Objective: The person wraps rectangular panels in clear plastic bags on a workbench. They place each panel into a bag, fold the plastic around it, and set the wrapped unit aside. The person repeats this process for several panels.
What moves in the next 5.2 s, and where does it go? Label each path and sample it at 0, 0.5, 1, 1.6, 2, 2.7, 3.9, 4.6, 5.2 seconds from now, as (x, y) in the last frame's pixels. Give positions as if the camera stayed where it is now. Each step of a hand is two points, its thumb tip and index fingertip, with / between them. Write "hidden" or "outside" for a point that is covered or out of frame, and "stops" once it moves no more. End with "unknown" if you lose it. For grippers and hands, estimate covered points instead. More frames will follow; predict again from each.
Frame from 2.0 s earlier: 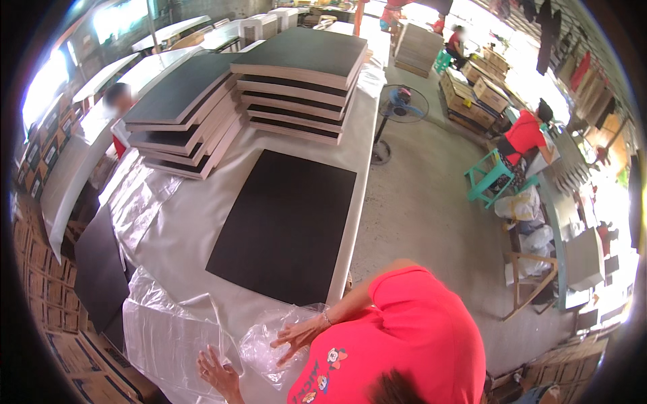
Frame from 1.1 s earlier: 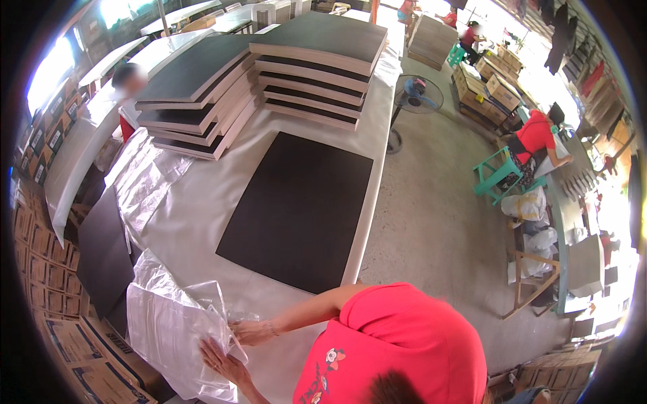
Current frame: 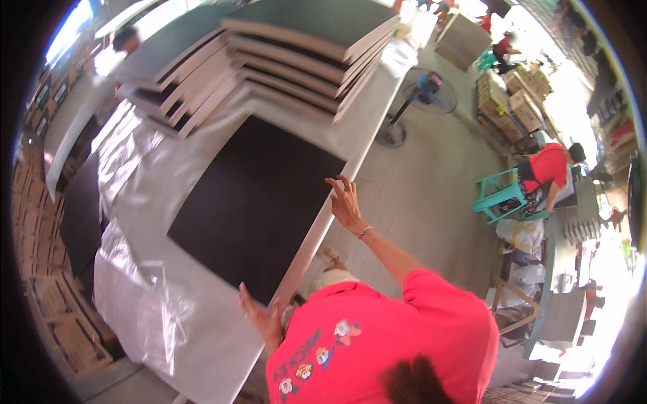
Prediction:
thin stack of black boards: (258, 207) (251, 210) (251, 207) (239, 231) stops
left hand: (277, 298)/(244, 285) (231, 306)/(231, 318) (270, 282)/(237, 282) (367, 334)/(368, 341) (403, 312)/(403, 309) (368, 371)/(368, 367) outside unknown
right hand: (330, 199)/(324, 184) (336, 184)/(333, 165) (346, 167)/(336, 156) (298, 237)/(281, 236) (294, 308)/(278, 313) (300, 403)/(292, 402) outside outside outside

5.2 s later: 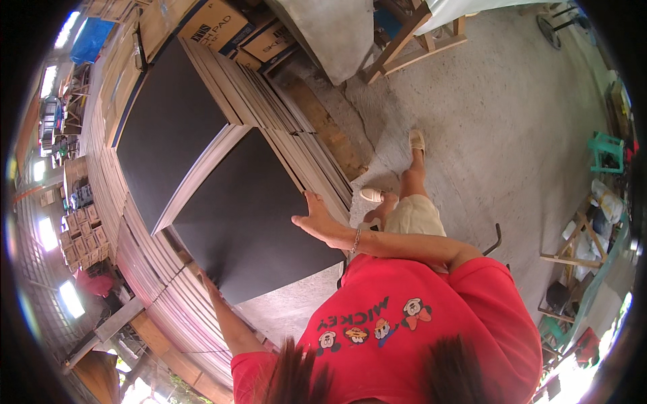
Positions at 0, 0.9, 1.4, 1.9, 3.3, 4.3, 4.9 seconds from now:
carried-size stack of black boards: (253, 217) (302, 205) (496, 107) hidden outside hidden hidden
right hand: (295, 218)/(305, 193) (361, 162)/(364, 152) (484, 90)/(469, 83) unknown

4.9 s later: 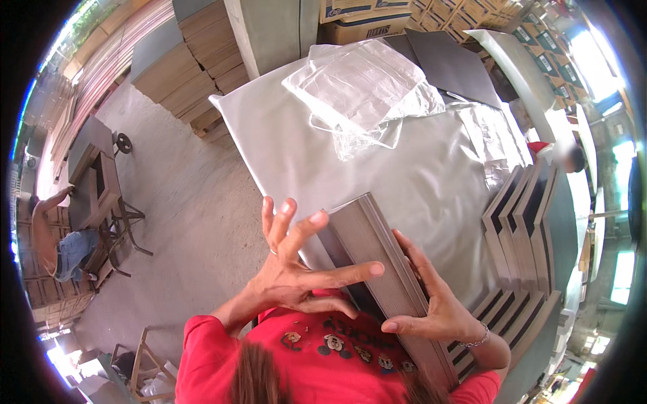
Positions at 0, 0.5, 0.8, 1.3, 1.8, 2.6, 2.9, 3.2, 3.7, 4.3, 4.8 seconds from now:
carried-size stack of black boards: (389, 283) (385, 283) (383, 286) (380, 284) (378, 284) (380, 285) (378, 287) (378, 286) (381, 287) (378, 289) (375, 290)
left hand: (356, 308)/(370, 273) (353, 317)/(365, 274) (354, 316)/(365, 273) (365, 343)/(394, 271) (349, 351)/(374, 276) (356, 353)/(382, 274) (357, 348)/(380, 275) (360, 345)/(379, 276) (374, 347)/(389, 281) (363, 351)/(386, 274) (359, 354)/(366, 284)
right hand: (383, 332)/(396, 234) (387, 330)/(401, 231) (388, 329)/(401, 230) (391, 324)/(402, 228) (393, 323)/(404, 228) (398, 315)/(405, 228) stops

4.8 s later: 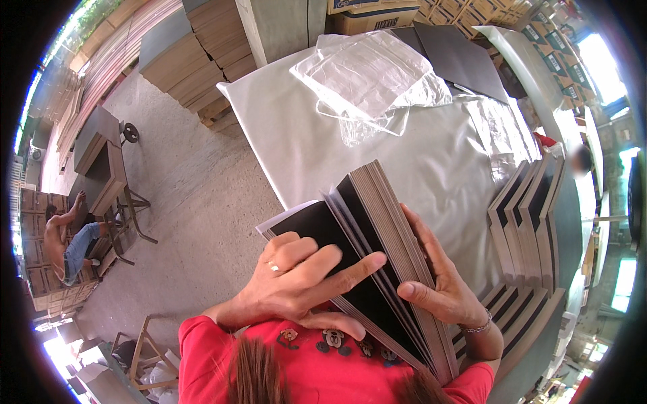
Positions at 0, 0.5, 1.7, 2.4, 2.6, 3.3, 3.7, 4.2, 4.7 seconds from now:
left hand: (358, 337)/(366, 262) (367, 340)/(397, 247) (375, 345)/(409, 248) (368, 344)/(396, 257) (366, 341)/(395, 252) (363, 342)/(383, 266) (374, 336)/(405, 245) (367, 339)/(394, 253) (364, 335)/(387, 257)
right hand: (399, 290)/(405, 208) (398, 289)/(404, 208) (402, 285)/(408, 205) (406, 290)/(408, 211) (405, 284)/(409, 205) (408, 286)/(409, 210) (410, 279)/(409, 206) stops

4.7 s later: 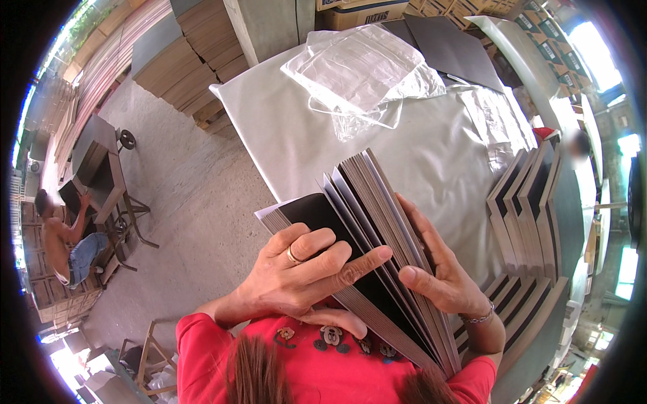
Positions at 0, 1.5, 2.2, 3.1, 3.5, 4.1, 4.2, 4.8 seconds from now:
left hand: (360, 331)/(379, 251) (361, 332)/(387, 249) (362, 332)/(380, 256) (368, 331)/(392, 240) (364, 330)/(388, 245) (362, 328)/(385, 249) (364, 327)/(385, 250) (381, 332)/(405, 236)

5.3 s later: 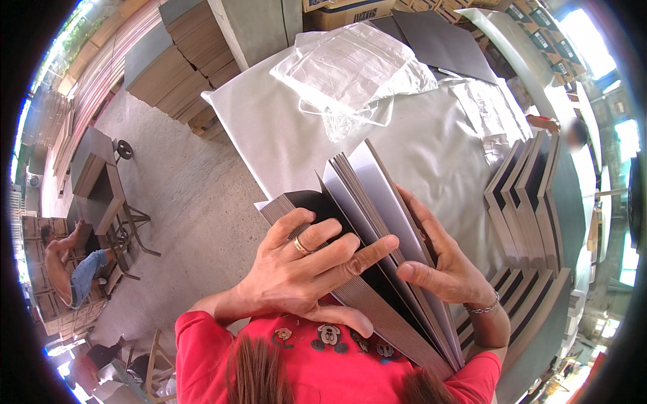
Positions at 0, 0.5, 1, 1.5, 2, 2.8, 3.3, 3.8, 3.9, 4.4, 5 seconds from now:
left hand: (367, 329)/(386, 240) (364, 329)/(380, 243) (358, 326)/(365, 257) (384, 335)/(393, 235) (365, 335)/(385, 238) (365, 320)/(377, 243) (365, 314)/(369, 247) (374, 330)/(391, 231) (374, 329)/(392, 232) (371, 326)/(388, 236) (369, 325)/(383, 237)
right hand: (400, 272)/(397, 188) (400, 273)/(401, 188) (400, 269)/(400, 188) (400, 270)/(400, 187) (402, 269)/(400, 186) (399, 269)/(402, 186) (398, 268)/(400, 187) (408, 263)/(394, 195) (409, 257)/(397, 195) (411, 248)/(393, 198) (413, 243)/(397, 193)

